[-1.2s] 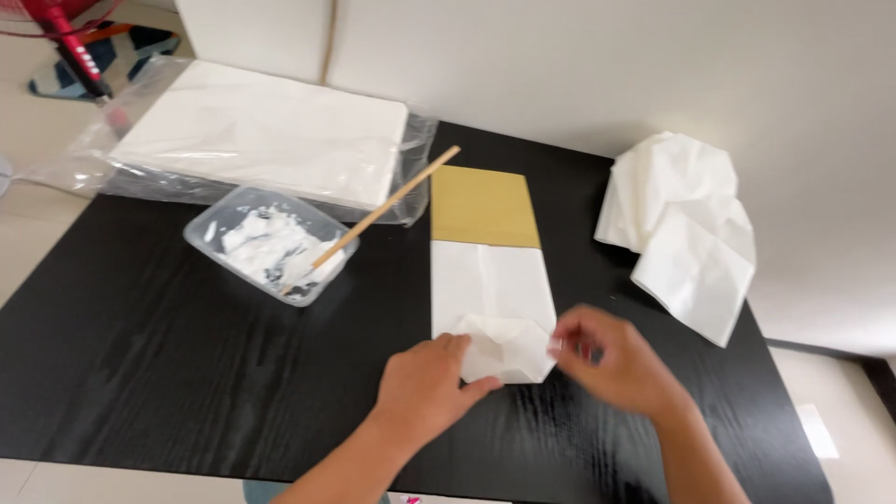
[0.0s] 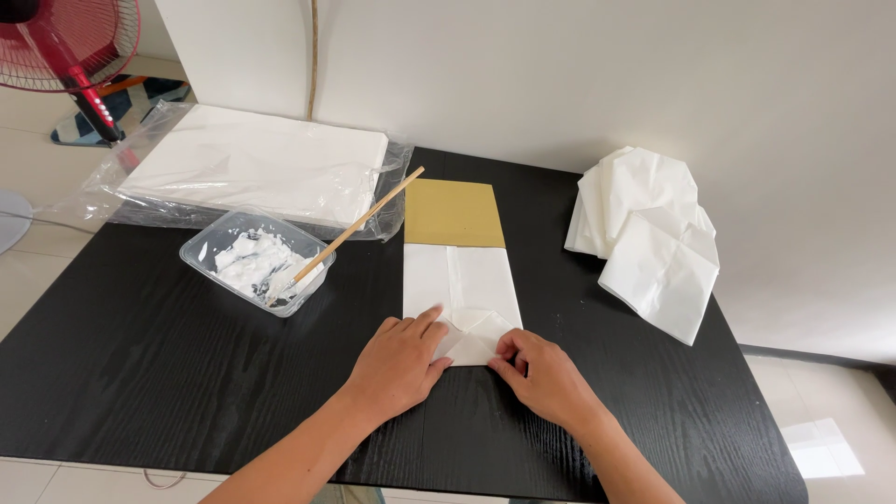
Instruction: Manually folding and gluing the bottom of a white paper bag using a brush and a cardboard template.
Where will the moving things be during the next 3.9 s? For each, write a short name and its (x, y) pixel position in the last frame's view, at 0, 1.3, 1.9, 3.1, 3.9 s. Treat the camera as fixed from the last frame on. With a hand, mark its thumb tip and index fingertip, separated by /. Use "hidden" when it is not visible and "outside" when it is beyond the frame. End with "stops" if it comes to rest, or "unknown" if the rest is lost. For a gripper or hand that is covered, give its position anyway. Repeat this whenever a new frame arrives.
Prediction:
white paper bag: (459, 300) (458, 287) (456, 287) (454, 280) (452, 280)
left hand: (447, 358)/(442, 338) (452, 314)/(455, 302) (445, 309)/(456, 293) (454, 329)/(463, 281) (449, 329)/(467, 277)
right hand: (494, 362)/(501, 365) (463, 325)/(498, 340) (495, 293)/(507, 305) (464, 335)/(473, 293) (462, 331)/(464, 300)

